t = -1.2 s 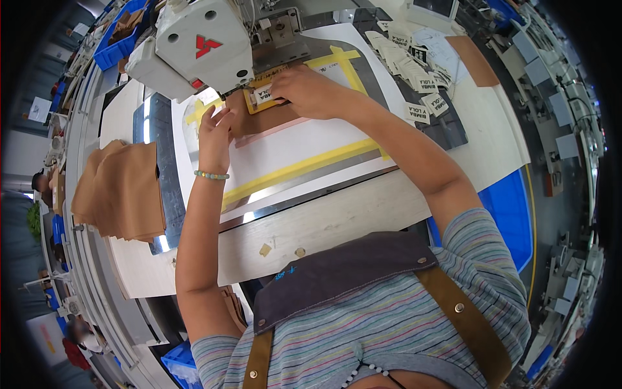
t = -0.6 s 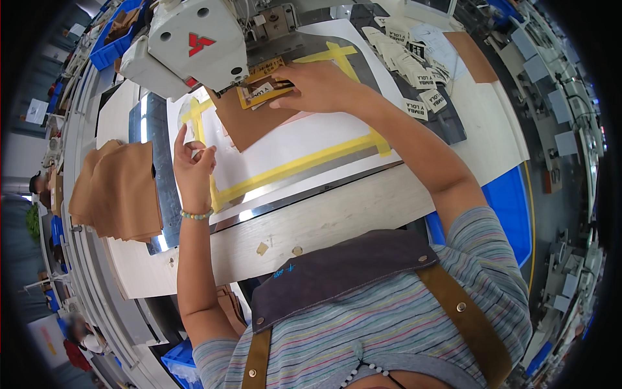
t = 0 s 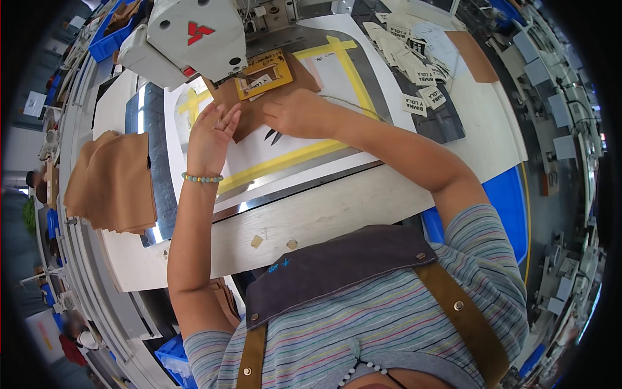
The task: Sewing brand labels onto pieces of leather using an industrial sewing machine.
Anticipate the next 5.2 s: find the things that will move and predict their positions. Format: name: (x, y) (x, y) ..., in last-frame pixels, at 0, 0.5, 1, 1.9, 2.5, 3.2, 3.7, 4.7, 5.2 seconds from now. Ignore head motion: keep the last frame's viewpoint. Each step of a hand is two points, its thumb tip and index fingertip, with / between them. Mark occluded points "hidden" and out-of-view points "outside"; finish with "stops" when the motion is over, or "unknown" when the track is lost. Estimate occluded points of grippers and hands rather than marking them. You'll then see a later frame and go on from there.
brown leather piece with sewn label: (258, 105) (238, 112) (212, 160) (201, 298) hidden hidden hidden hidden hidden
plain brown leather piece: (121, 181) (121, 181) (121, 181) (121, 181) (124, 172) (127, 175) (129, 178) (189, 136) (253, 92)
black thread snips: (274, 134) (264, 163) (235, 117) (293, 86) (292, 97) (289, 101) (288, 101) (243, 147) (299, 111)
left hand: (220, 108)/(218, 104) (233, 127)/(235, 129) (188, 173)/(185, 161) (195, 313)/(191, 323) (153, 193)/(151, 192) (151, 205)/(150, 202) (146, 204)/(150, 203) (205, 192)/(202, 176) (235, 133)/(238, 120)
right hand: (278, 121)/(277, 117) (262, 159)/(260, 154) (239, 122)/(240, 113) (279, 97)/(278, 84) (282, 105)/(280, 92) (280, 109)/(278, 96) (281, 110)/(279, 97) (250, 135)/(246, 134) (314, 104)/(307, 101)

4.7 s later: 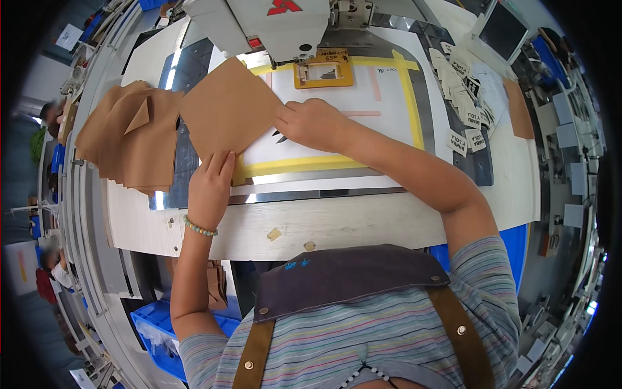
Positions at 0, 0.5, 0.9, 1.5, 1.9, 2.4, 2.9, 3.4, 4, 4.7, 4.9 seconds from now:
plain brown leather piece: (229, 109) (308, 83) (326, 83) (327, 85) (327, 86) (326, 84) (331, 85) (339, 89) (333, 89) stops
white brand label: (475, 140) (475, 140) (475, 140) (475, 140) (475, 140) (475, 140) (475, 140) (475, 140) (466, 138) (307, 112) (323, 83)
black thread snips: (281, 135) (347, 116) (374, 141) (377, 142) (374, 147) (377, 146) (374, 145) (376, 143) (464, 134) (349, 93) (342, 63)
left hand: (229, 170)/(230, 154) (276, 119)/(282, 107) (282, 135)/(289, 109) (278, 136)/(282, 110) (277, 139)/(282, 114) (277, 138)/(284, 110) (274, 137)/(282, 112) (272, 136)/(277, 115) (270, 135)/(275, 113) (298, 112)/(309, 116) (290, 106)/(290, 89)
right hand: (292, 125)/(288, 123) (363, 113)/(358, 109) (375, 132)/(364, 111) (371, 135)/(368, 112) (371, 138)/(371, 115) (375, 139)/(370, 115) (369, 136)/(371, 118) (374, 133)/(375, 117) (458, 139)/(461, 132) (329, 109)/(330, 107) (334, 73)/(339, 74)

